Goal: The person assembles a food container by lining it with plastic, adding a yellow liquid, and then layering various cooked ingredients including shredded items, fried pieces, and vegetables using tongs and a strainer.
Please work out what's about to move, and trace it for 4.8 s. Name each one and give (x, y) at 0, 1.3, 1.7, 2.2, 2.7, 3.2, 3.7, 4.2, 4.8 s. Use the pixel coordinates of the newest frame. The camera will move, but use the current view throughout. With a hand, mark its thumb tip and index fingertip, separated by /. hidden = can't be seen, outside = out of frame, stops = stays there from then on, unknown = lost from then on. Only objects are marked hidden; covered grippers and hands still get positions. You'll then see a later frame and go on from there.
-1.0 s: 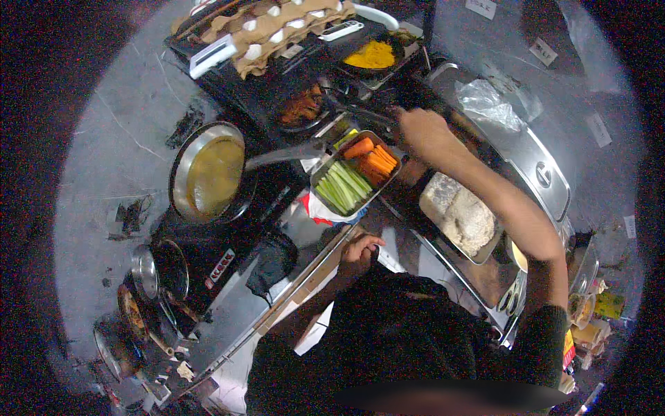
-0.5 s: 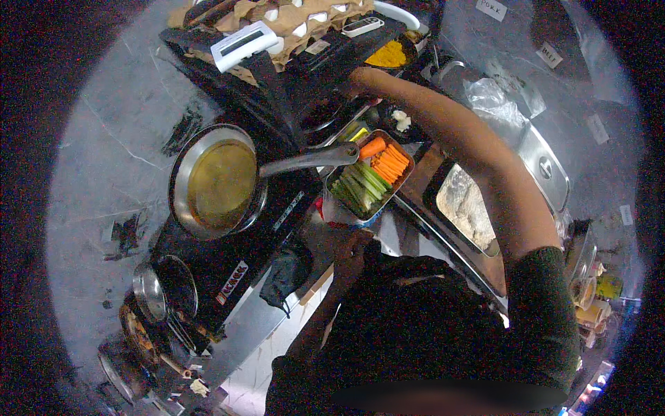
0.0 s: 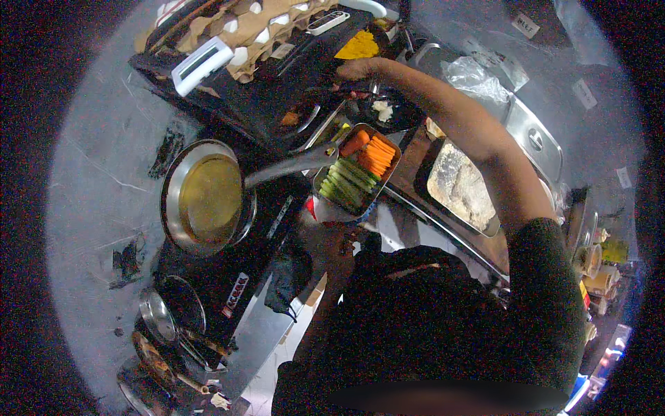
metal tongs: (335, 87) (465, 191) (601, 296) (593, 323) (606, 324) (563, 415) outside outside (562, 401)
flat brown fried cutlet: hidden (360, 103) (604, 212) (590, 253) (584, 252) (587, 318) (532, 383) (526, 376) (529, 395)
round clear plastic food tub: hidden (592, 260) (592, 260) (587, 259) (587, 259) (589, 324) (533, 385) (526, 378) (528, 395)
left hand: (353, 237)/(357, 234) (388, 224)/(400, 218) (545, 240)/(551, 233) (587, 238)/(586, 230) (587, 241)/(581, 240) (594, 300)/(588, 300) (538, 366)/(532, 364) (530, 354)/(528, 350) (498, 339)/(497, 336)
right hand: (334, 89)/(341, 97) (480, 221)/(469, 210) (588, 332)/(587, 323) (591, 334)/(585, 337) (603, 329)/(599, 338) outside outside outside (549, 409)/(556, 395)

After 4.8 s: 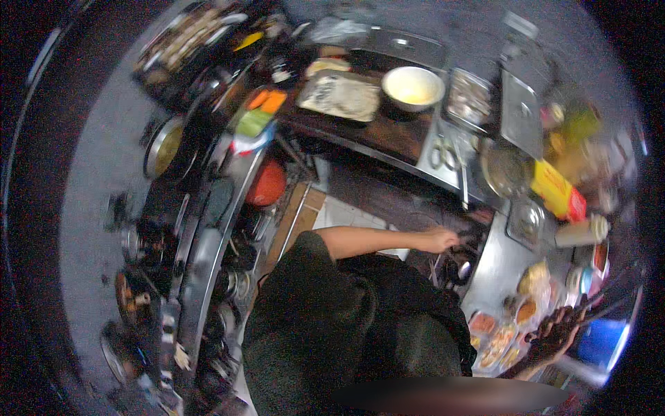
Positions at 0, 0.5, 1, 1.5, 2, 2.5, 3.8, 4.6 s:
metal tongs: (590, 307) (304, 108) (103, 242) (118, 290) (120, 290) (120, 306) (112, 289) (112, 280)
golden fried pieces: (127, 294) (127, 294) (127, 294) (127, 294) (127, 294) (129, 309) (126, 301) (103, 294)
left hand: (453, 244)/(452, 245) (286, 236)/(285, 231) (267, 297)/(264, 293) (293, 357)/(297, 356) (275, 364)/(277, 361) (276, 360)/(278, 357) (281, 364)/(283, 361) (271, 362)/(272, 359)
right hand: (572, 325)/(576, 303) (312, 139)/(319, 142) (112, 230)/(106, 219) (118, 288)/(117, 280) (118, 285)/(117, 278) (119, 301)/(117, 293) (105, 281)/(103, 275) (115, 278)/(115, 263)

